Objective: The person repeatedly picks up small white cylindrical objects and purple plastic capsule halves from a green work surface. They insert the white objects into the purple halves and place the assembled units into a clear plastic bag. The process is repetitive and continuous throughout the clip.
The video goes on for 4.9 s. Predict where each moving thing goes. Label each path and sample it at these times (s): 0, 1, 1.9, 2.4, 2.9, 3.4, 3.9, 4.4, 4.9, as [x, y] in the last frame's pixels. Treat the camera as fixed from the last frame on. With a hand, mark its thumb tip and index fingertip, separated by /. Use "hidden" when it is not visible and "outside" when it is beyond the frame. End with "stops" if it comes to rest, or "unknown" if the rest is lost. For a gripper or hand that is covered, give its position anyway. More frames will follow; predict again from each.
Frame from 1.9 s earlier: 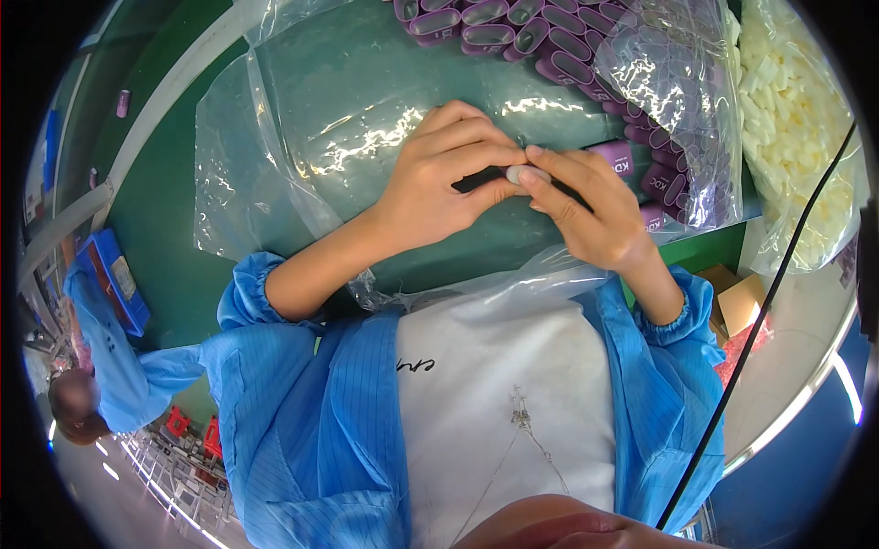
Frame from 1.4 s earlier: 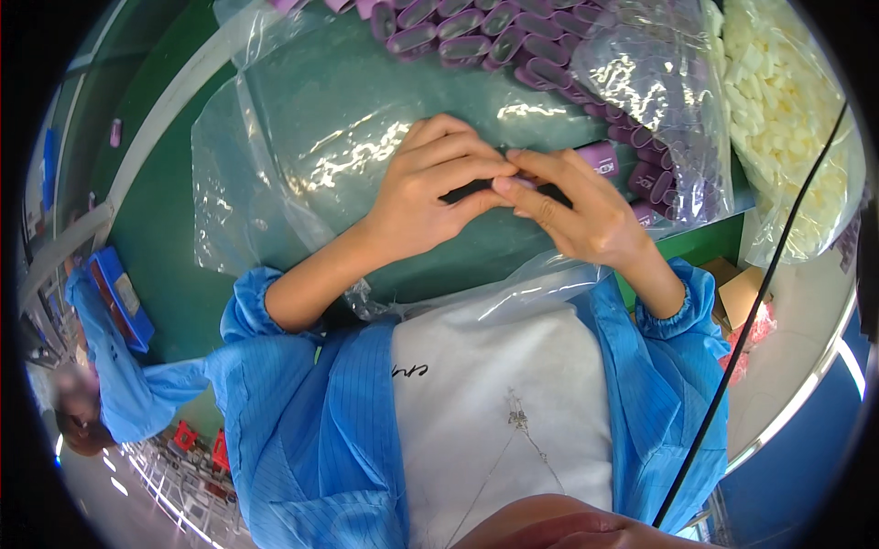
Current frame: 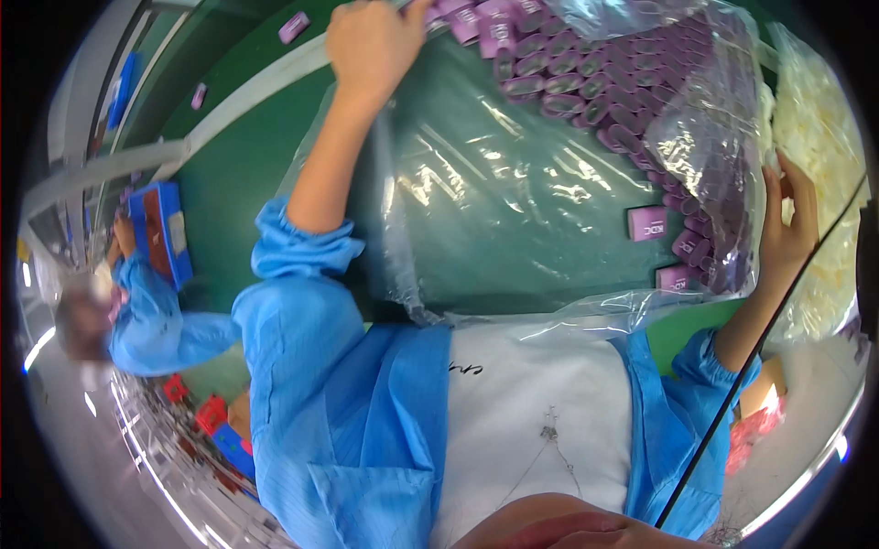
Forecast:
purple capsule shell: [427, 15] [577, 219] [583, 223] [589, 223] [307, 12] [331, 19] stops
purple capsule shell: hidden [463, 43] [463, 43] [463, 43] [463, 43] [468, 41] [529, 137] [578, 222] [578, 222]
white cylindrical insert: hidden hidden hidden hidden hidden hidden [696, 215] [591, 227] [580, 223]
left hand: [428, 13]/[391, 23] [562, 227]/[567, 208] [569, 235]/[572, 218] [572, 240]/[571, 219] [296, 7]/outside [458, 45]/[453, 20] [500, 151]/[531, 127] [574, 229]/[586, 199] [578, 232]/[586, 203]
right hand: [769, 173]/[776, 156] [581, 240]/[577, 218] [577, 253]/[585, 229] [583, 261]/[584, 229] [789, 203]/[793, 194] [767, 185]/[773, 182] [693, 229]/[707, 216] [595, 234]/[596, 223] [584, 246]/[585, 223]

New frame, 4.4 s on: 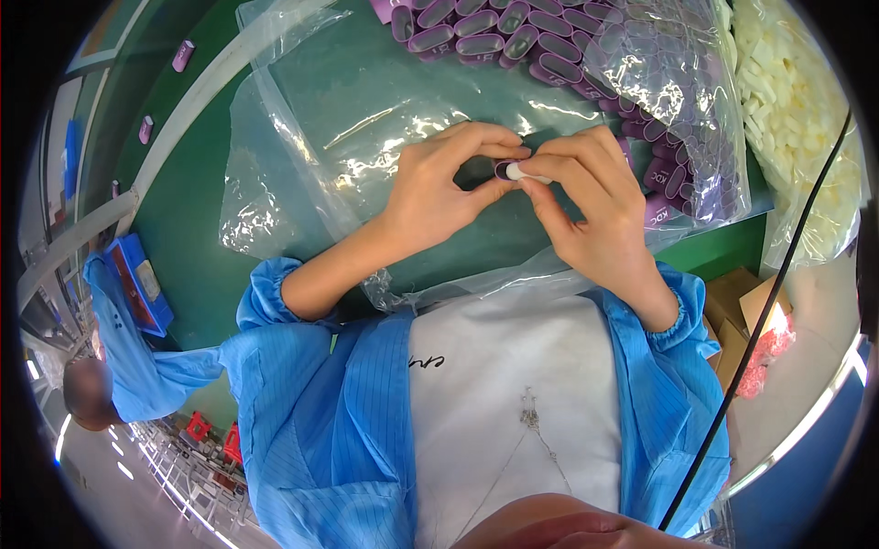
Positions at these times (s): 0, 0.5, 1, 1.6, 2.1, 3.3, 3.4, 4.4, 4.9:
purple capsule shell: [507, 169] [509, 169] [512, 167] [513, 167] [509, 167] [532, 185] [533, 185] [527, 169] [536, 160]
white cylindrical insert: [523, 172] [510, 170] [513, 169] [518, 170] [512, 170] [510, 170] [510, 171] [514, 161] [467, 116]
left hand: [512, 178]/[514, 141] [517, 180]/[516, 145] [515, 179]/[520, 146] [512, 179]/[522, 147] [509, 180]/[516, 146] [522, 213]/[506, 148] [518, 216]/[502, 155] [517, 200]/[492, 151] [522, 184]/[523, 118]
right hand: [532, 178]/[527, 166] [524, 195]/[516, 169] [546, 190]/[531, 163] [552, 194]/[542, 167] [541, 191]/[532, 171] [549, 260]/[523, 179] [552, 262]/[520, 180] [568, 174]/[517, 195] [566, 169]/[502, 163]

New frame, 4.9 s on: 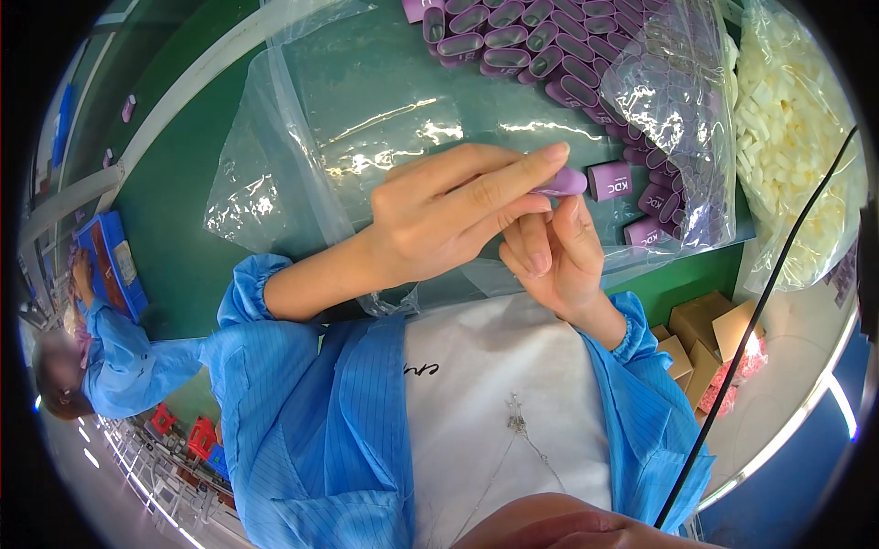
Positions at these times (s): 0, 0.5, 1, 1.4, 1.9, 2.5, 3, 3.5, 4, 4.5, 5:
purple capsule shell: [560, 183] [487, 99] outside outside outside outside stops
white cylindrical insert: [502, 133] [456, 77] outside outside outside hidden hidden hidden hidden hidden hidden
purple capsule shell: hidden hidden [424, 4] [424, 4] [424, 4] [424, 4] outside [527, 180] [526, 177] [537, 177] [543, 175]
white cylindrical insert: hidden hidden hidden hidden hidden [699, 163] [621, 162] [543, 189] [530, 182] stops
left hand: [537, 203]/[556, 143] [434, 99]/[427, 41] outside outside outside outside [432, 4]/[390, 3] [522, 191]/[527, 164] [527, 189]/[529, 167] stops
right hand: [578, 193]/[519, 180] [585, 197]/[550, 170] [737, 157]/[743, 154] [740, 162]/[748, 158] [742, 160]/[750, 156] [694, 172]/[711, 154] [616, 174]/[630, 151] [548, 200]/[553, 182] [548, 200]/[542, 183] [565, 204]/[556, 177] [559, 212]/[542, 177]

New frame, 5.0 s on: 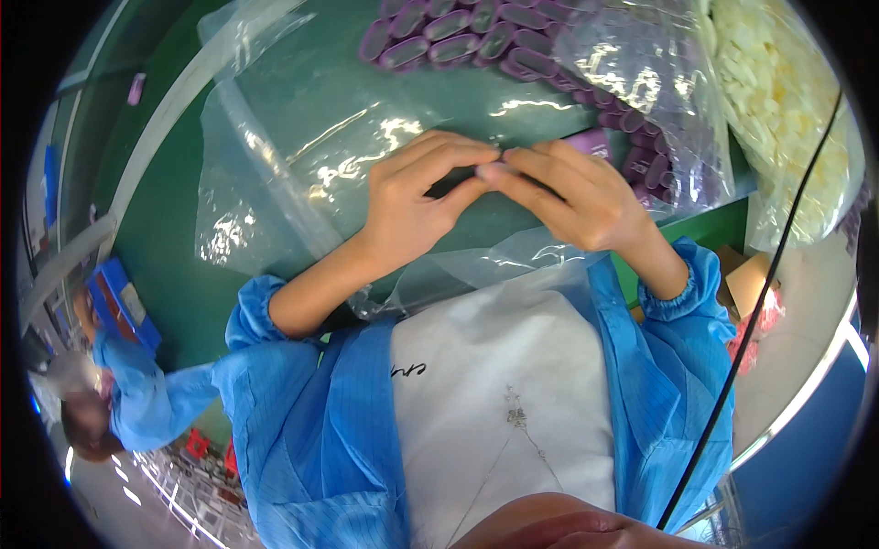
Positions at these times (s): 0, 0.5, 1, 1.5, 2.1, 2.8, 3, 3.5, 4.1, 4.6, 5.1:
purple capsule shell: [492, 165] [163, 49] [134, 99] stops
purple capsule shell: hidden [396, 55] [396, 55] [466, 160] [470, 161] [478, 162] [481, 161] [463, 136] [182, 24] stops
white cylindrical insert: hidden hidden [738, 86] [506, 157] [474, 164] [487, 168] [490, 170] [418, 152] [198, 23] hidden hidden
purple capsule shell: hidden hidden hidden hidden hidden hidden hidden [368, 37] [368, 37] [449, 126] [466, 151]
white cylindrical insert: hidden hidden hidden hidden hidden hidden hidden hidden hidden [519, 124] [464, 153]
left hand: [490, 177]/[492, 153] [160, 46]/[165, 25] [392, 70]/[373, 30] [467, 169]/[463, 125] [484, 172]/[472, 121] [487, 178]/[477, 133] [485, 176]/[476, 136] [414, 145]/[407, 107] [195, 12]/outside [448, 135]/[437, 110] [472, 166]/[473, 136]
right hand: [529, 194]/[499, 163] [736, 84]/[745, 92] [727, 84]/[735, 79] [511, 174]/[508, 142] [498, 173]/[483, 158] [523, 182]/[509, 156] [515, 190]/[492, 159] [606, 147]/[610, 113] [721, 73]/[734, 86] [534, 138]/[535, 117] [491, 167]/[478, 147]

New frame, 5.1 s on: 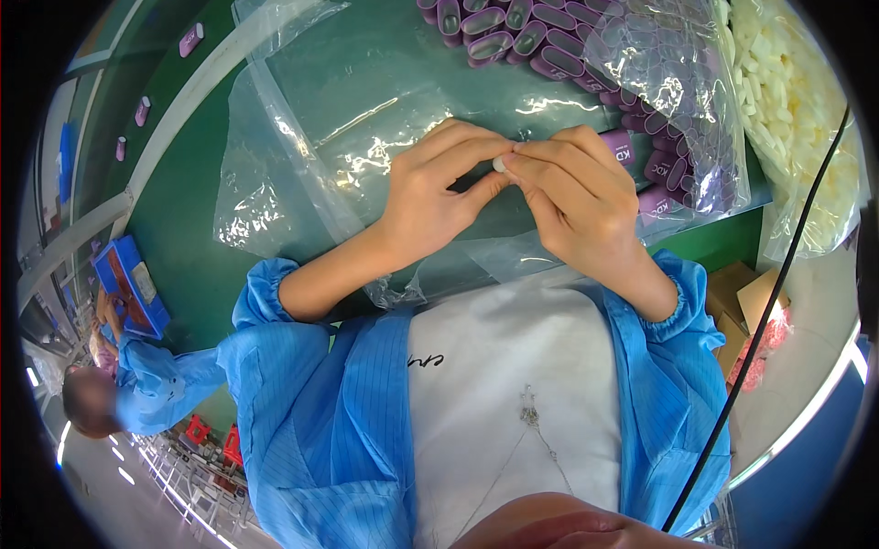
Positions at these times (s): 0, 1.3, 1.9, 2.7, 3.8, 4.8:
purple capsule shell: [503, 162] [520, 167] [193, 25] [180, 56] stops
white cylindrical insert: [501, 165] [519, 171] hidden hidden hidden hidden
purple capsule shell: hidden hidden hidden [521, 88] [518, 137] [503, 77]
white cylindrical insert: hidden hidden hidden [679, 108] [522, 141] [466, 79]
left hand: [504, 176]/[509, 147] [519, 181]/[521, 152] [189, 20]/[192, 2] [492, 102]/[486, 75] [511, 147]/[508, 127] [406, 93]/[401, 68]
right hand: [526, 180]/[518, 160] [539, 188]/[544, 169] [763, 105]/[768, 122] [637, 117]/[646, 101] [539, 143]/[530, 129] [676, 120]/[672, 108]

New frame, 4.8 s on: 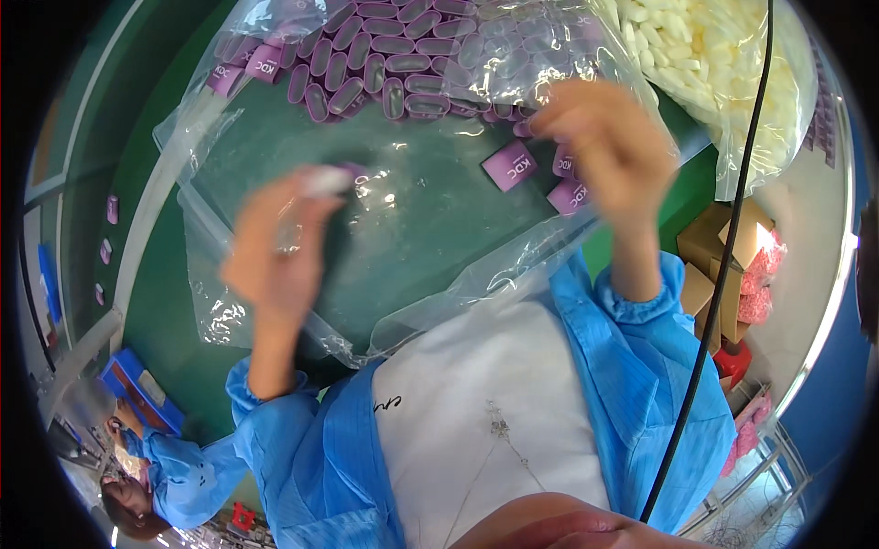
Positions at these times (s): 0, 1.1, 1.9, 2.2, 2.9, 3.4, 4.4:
purple capsule shell: [341, 178] [138, 164] stops
white cylindrical insert: [325, 181] [144, 160] [144, 160] [144, 160] hidden hidden hidden
purple capsule shell: hidden [362, 166] [462, 189] [466, 188] [354, 121] [136, 163] [136, 163]
white cylindrical insert: hidden [510, 128] [466, 184] [470, 184] [287, 149] hidden hidden
left hand: [301, 193]/[284, 177] [378, 161]/[362, 130] [462, 193]/[455, 159] [467, 190]/[459, 163] [285, 157]/[267, 136] [149, 103]/[150, 78] [460, 187]/[458, 161]
right hand: [559, 119]/[551, 108] [515, 146]/[513, 115] [499, 190]/[485, 179] [505, 186]/[485, 172] [619, 100]/[619, 74] [651, 33]/[660, 36] [498, 180]/[476, 168]

